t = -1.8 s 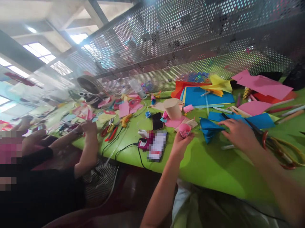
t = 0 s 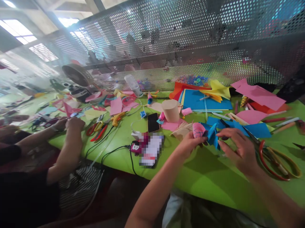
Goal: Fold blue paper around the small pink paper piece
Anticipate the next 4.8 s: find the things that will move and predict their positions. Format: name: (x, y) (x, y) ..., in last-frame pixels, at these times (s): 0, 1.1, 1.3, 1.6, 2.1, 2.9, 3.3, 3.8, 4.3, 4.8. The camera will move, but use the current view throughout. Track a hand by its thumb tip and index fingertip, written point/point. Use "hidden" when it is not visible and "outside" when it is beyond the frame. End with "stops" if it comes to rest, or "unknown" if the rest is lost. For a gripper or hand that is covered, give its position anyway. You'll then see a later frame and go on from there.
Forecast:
small pink paper piece: (198, 130) (201, 134) (201, 133) (201, 134) (203, 135) (210, 140) (209, 138) (210, 142) (212, 142) (212, 140)
folded blue paper: (213, 136) (213, 138) (213, 140) (213, 142) (224, 136) (228, 137) (230, 135) (228, 141) stops
left hand: (210, 138)/(207, 135) (216, 143)/(207, 141) (214, 141)/(209, 139) (214, 143)/(211, 142) (215, 142)/(207, 139) (214, 149)/(215, 142) (212, 147)/(214, 140) (216, 155)/(212, 143) (216, 152)/(213, 142) (214, 149)/(212, 140)
right hand: (220, 141)/(217, 137) (216, 141)/(213, 134) (217, 142)/(213, 132) (214, 148)/(212, 138) (226, 139)/(230, 135) (227, 137)/(230, 136) (231, 135)/(234, 134) (225, 144)/(226, 143) (223, 141)/(224, 139) (224, 140)/(225, 141)

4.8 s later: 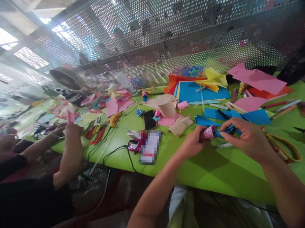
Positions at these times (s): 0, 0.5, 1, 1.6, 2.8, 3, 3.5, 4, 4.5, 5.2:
folded blue paper: (221, 131) (220, 133) (215, 130) (214, 133) (210, 133) (213, 133) (215, 134) (215, 135) (213, 131) (211, 130)
left hand: (212, 141)/(209, 132) (214, 145)/(212, 134) (216, 144)/(214, 132) (219, 145)/(217, 134) (208, 132)/(210, 131) (211, 136)/(210, 132) (220, 146)/(213, 132) (220, 145)/(212, 133) (220, 143)/(212, 130) (216, 140)/(209, 129)
right hand: (220, 132)/(222, 132) (215, 134)/(217, 131) (217, 132)/(216, 119) (216, 135)/(210, 122) (215, 135)/(210, 126) (213, 133)/(210, 128) (214, 132)/(214, 130) (214, 132)/(218, 131) (215, 130)/(215, 123) (215, 134)/(213, 123)

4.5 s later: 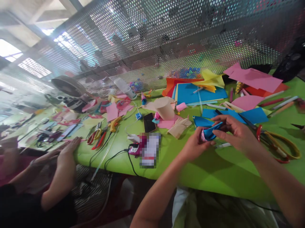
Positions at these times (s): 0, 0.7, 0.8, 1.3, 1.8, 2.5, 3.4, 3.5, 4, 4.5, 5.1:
right hand: (212, 130)/(213, 123) (213, 134)/(211, 124) (213, 134)/(211, 124) (213, 134)/(211, 127) (211, 135)/(209, 124) (211, 133)/(216, 130) (212, 134)/(214, 128) (211, 134)/(212, 127) (219, 132)/(214, 130) (215, 131)/(211, 122) (214, 135)/(209, 128)

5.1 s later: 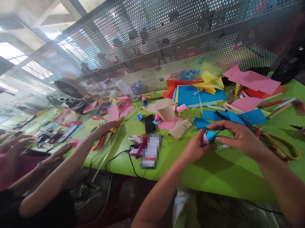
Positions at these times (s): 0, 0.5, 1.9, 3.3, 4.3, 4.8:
left hand: (217, 146)/(212, 134) (216, 146)/(211, 135) (217, 148)/(212, 134) (208, 136)/(210, 134) (207, 136)/(212, 139) (213, 143)/(212, 141)
right hand: (214, 136)/(209, 129) (217, 137)/(215, 137) (215, 133)/(213, 131) (211, 136)/(207, 128) (213, 138)/(209, 133) (212, 139)/(206, 128)

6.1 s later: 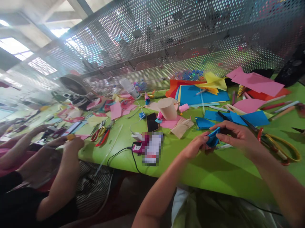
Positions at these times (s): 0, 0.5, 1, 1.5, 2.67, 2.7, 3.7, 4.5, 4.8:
left hand: (208, 136)/(214, 140) (211, 138)/(215, 139) (208, 136)/(212, 140) (207, 134)/(215, 139) (210, 136)/(217, 137) (210, 135)/(217, 137) (215, 143)/(214, 139) (212, 140)/(212, 139) (214, 141)/(217, 133)

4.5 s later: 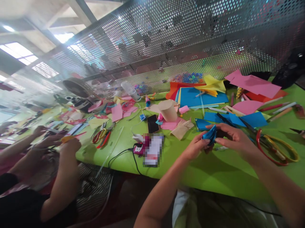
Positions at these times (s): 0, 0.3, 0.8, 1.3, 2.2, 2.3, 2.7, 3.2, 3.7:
left hand: (212, 141)/(211, 140) (213, 142)/(216, 134) (216, 143)/(214, 141) (213, 142)/(212, 140) (211, 142)/(211, 140) (212, 142)/(212, 140) (216, 144)/(214, 133) (214, 143)/(213, 137) (212, 144)/(212, 139)

